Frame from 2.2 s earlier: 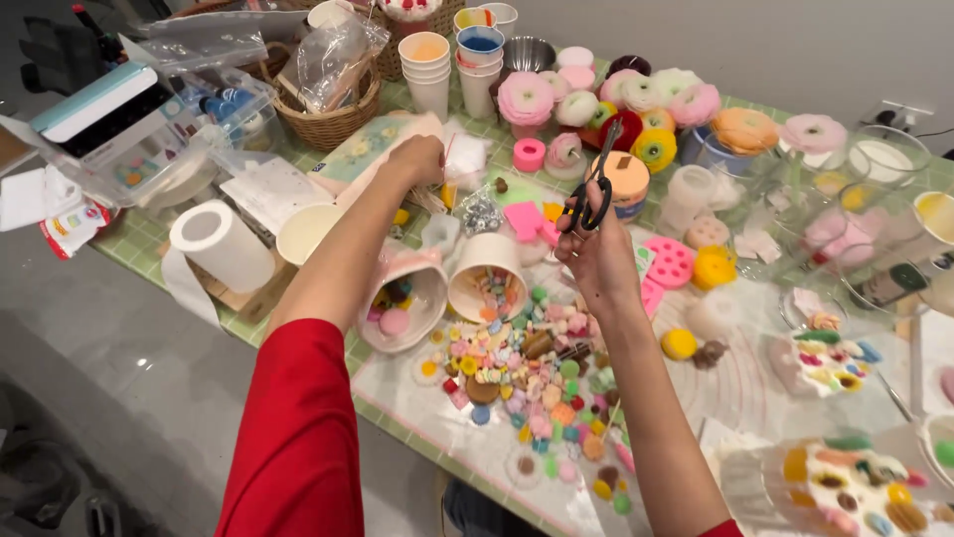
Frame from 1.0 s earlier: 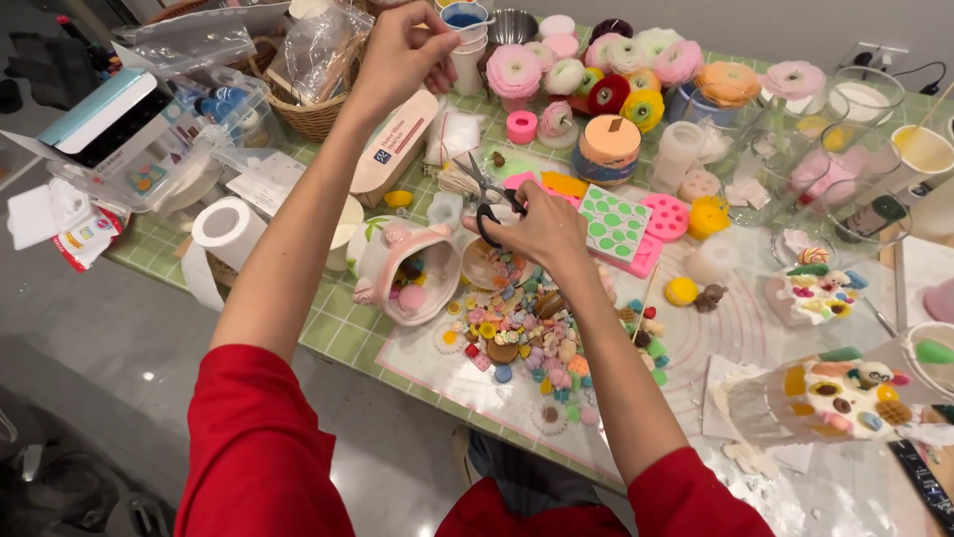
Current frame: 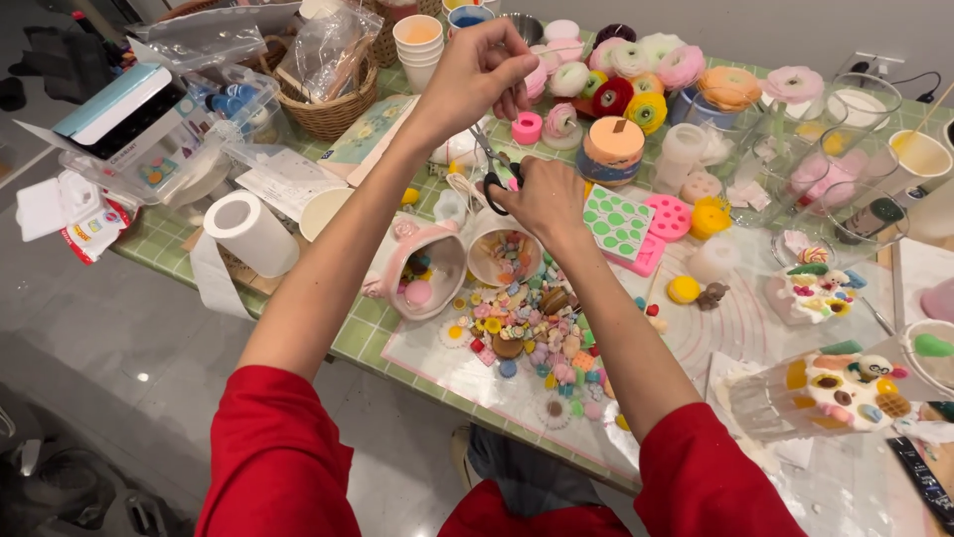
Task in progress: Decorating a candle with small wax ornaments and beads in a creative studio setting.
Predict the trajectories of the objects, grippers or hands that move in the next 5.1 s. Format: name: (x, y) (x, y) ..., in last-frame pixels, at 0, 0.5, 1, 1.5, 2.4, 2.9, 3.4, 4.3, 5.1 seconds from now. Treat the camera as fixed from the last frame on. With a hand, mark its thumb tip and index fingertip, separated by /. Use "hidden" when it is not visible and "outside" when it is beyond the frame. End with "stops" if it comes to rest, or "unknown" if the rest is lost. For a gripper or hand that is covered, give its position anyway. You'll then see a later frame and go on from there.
black-handled scissors: (495, 170) (516, 162) (524, 162) (525, 169) (544, 166) (595, 246) (600, 226) (641, 267) (641, 267)
white wick string: (492, 119) (496, 117) (544, 173) (549, 186) (568, 179) hidden hidden (636, 372) outside
clear bag of metal wick tabs: (489, 170) (489, 170) (489, 170) (489, 170) (489, 170) (489, 170) (517, 246) (569, 386) outside
left hand: (531, 59)/(523, 65) (490, 98)/(488, 99) (497, 130)/(500, 132) (485, 143)/(499, 136) (476, 128)/(486, 132) (482, 132)/(491, 126) (459, 126)/(458, 117) (527, 357)/(515, 345) outside
right hand: (487, 191)/(527, 187) (495, 169)/(523, 199) (508, 161)/(522, 190) (511, 161)/(528, 192) (527, 168)/(543, 199) (588, 257)/(621, 262) (570, 214)/(584, 205) (626, 386)/(605, 369) outside

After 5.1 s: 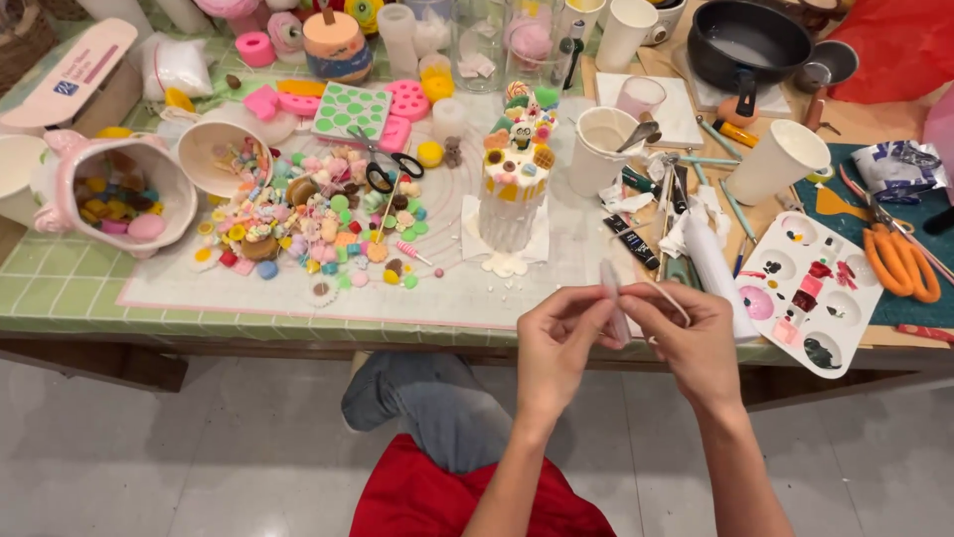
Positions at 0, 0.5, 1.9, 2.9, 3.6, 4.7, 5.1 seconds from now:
white wick string: (668, 300) (607, 290) (618, 292) (656, 351) (658, 341) (620, 322) (591, 322)
clear bag of metal wick tabs: (613, 303) (548, 290) (529, 293) (622, 320) (626, 307) (582, 284) (339, 130)
left hand: (605, 306)/(611, 295) (558, 293)/(552, 295) (515, 302)/(522, 279) (600, 312)/(604, 309) (604, 275)/(597, 271) (528, 265)/(537, 263) (311, 103)/(315, 102)
right hand: (632, 301)/(626, 291) (576, 300)/(569, 295) (606, 267)/(581, 262) (649, 314)/(622, 323) (651, 310)/(630, 308) (618, 284)/(583, 280) (595, 287)/(550, 286)

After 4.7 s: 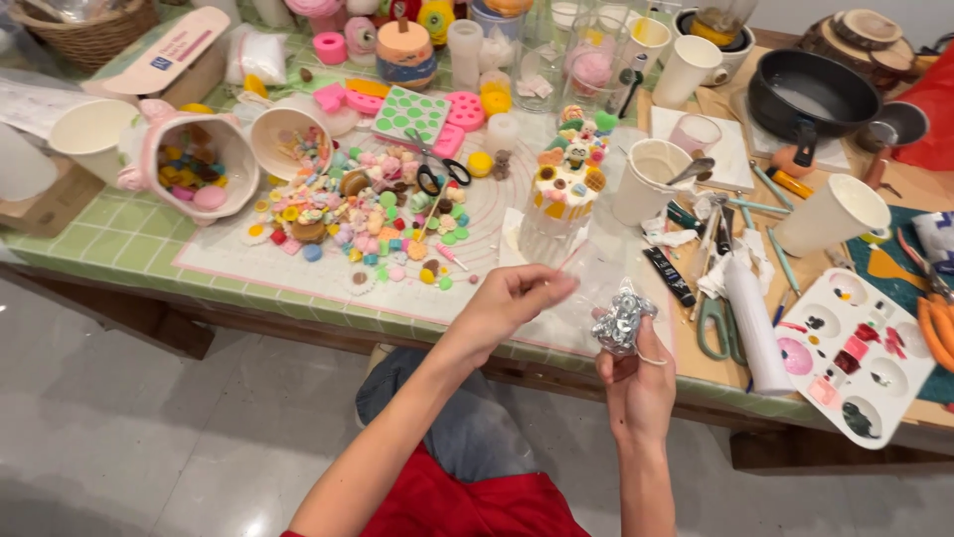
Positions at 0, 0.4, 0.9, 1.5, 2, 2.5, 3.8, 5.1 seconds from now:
white wick string: (650, 358) (621, 354) (598, 335) (580, 334) (579, 301) (630, 309) (582, 311) (591, 318)
clear bag of metal wick tabs: (620, 313) (420, 134) (374, 89) stops
left hand: (565, 288)/(574, 288) (382, 108)/(386, 108) (511, 267)/(512, 237) (537, 343)/(526, 342) (560, 300)/(558, 309) (592, 316)/(586, 327) (552, 290)/(561, 272) (582, 319)/(588, 305)
right hand: (653, 320)/(617, 311) (630, 319)/(582, 312) (624, 291)/(556, 282) (633, 296)/(579, 294) (637, 330)/(623, 308) (715, 282)/(682, 258) (590, 323)/(582, 315) (593, 326)/(586, 321)

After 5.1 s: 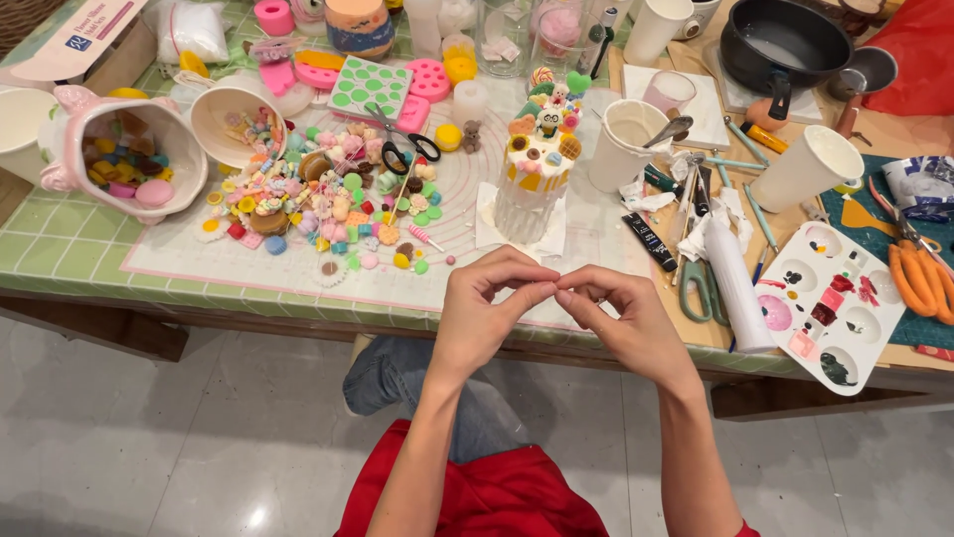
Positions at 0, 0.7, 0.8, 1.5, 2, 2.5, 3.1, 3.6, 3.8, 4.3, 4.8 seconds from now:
white wick string: (560, 288) (566, 279) (555, 279) (541, 277) (543, 287) (546, 290) (551, 293) (548, 295) (548, 291) (578, 315) (580, 317)
small metal wick tab: hidden (518, 261) (512, 260) (534, 271) (537, 284) (542, 287) (547, 290) (542, 292) (543, 288) (577, 259) (578, 260)
left hand: (550, 290)/(556, 276) (515, 271)/(523, 250) (504, 266)/(519, 248) (532, 282)/(535, 262) (540, 291)/(542, 273) (541, 297)/(542, 278) (544, 304)/(546, 285) (544, 305)/(544, 285) (542, 300)/(542, 284) (565, 262)/(562, 252) (570, 269)/(559, 254)
right hand: (563, 296)/(556, 292) (572, 288)/(568, 277) (562, 290)/(558, 279) (548, 284)/(546, 278) (550, 291)/(547, 284) (553, 296)/(545, 293) (559, 298)/(552, 296) (553, 302)/(547, 294) (552, 296)/(545, 291) (588, 260)/(579, 265) (587, 262)/(567, 254)

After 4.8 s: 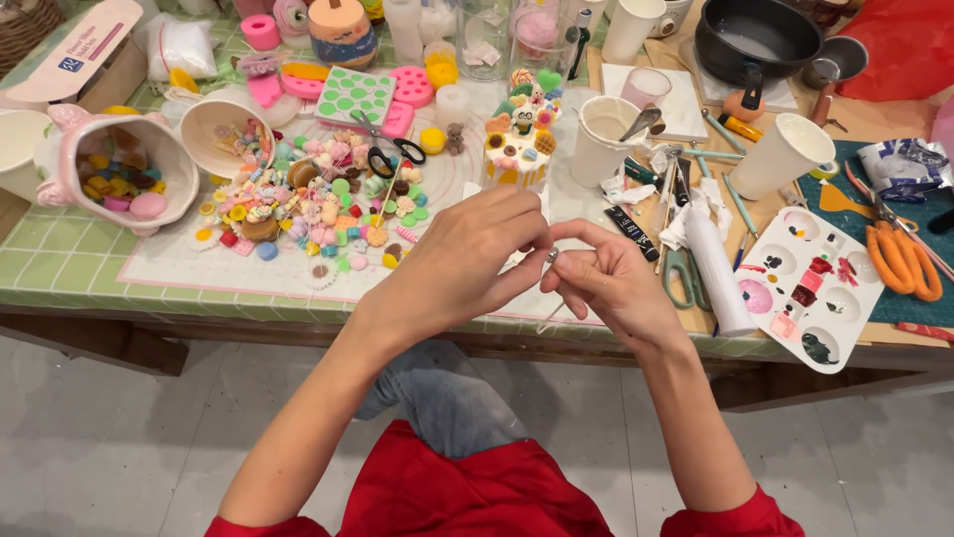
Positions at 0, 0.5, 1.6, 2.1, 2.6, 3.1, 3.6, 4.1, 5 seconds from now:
white wick string: (555, 310) (542, 301) (551, 274) (541, 270) (548, 285) (585, 274) (581, 291) (582, 284) (585, 225)
small metal wick tab: (553, 255) hidden (546, 271) (537, 269) (546, 276) hidden hidden hidden hidden
left hand: (540, 263)/(528, 248) (536, 262)/(528, 247) (528, 268)/(536, 219) (541, 230)/(531, 199) (545, 202)/(522, 169) (507, 184)/(431, 105) (544, 201)/(468, 105) (548, 191)/(478, 101) (534, 180)/(477, 100)
right hand: (561, 257)/(542, 250) (555, 253)/(539, 264) (562, 269)/(550, 272) (549, 268)/(536, 268) (554, 272)/(542, 273) (594, 256)/(579, 248) (591, 264)/(576, 235) (588, 245)/(570, 240) (588, 203)/(572, 192)

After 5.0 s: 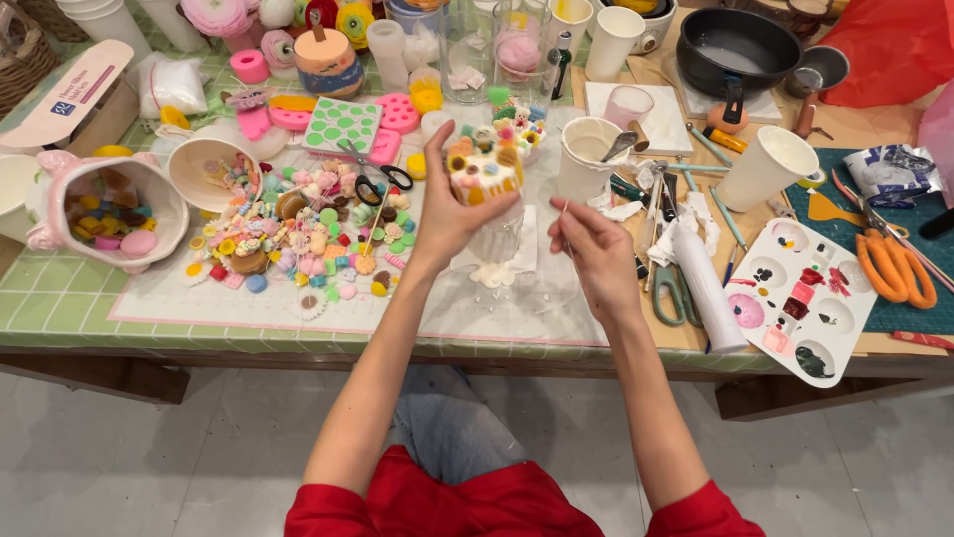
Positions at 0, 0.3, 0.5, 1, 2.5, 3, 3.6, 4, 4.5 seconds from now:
white wick string: (566, 239) (546, 302) (541, 360) (514, 211) (502, 230) (530, 308) hidden hidden hidden
decorated cake candle with yellow sides: (484, 167) (448, 152) (443, 156) (458, 164) (469, 173) (495, 207) (523, 234) stops
left hand: (514, 197)/(455, 122) (431, 147)/(444, 125) (401, 140)/(449, 123) (422, 153)/(463, 129) (464, 184)/(448, 119) (534, 262)/(466, 123) (559, 285)/(492, 149) (558, 290)/(496, 148) (560, 287)/(500, 149)
right hand: (568, 217)/(552, 206) (532, 245)/(520, 252) (514, 243)/(501, 233) (532, 231)/(537, 227) (507, 238)/(503, 230) (530, 264)/(518, 256) (538, 269)/(533, 244) (535, 274)/(526, 255) (541, 273)/(530, 253)

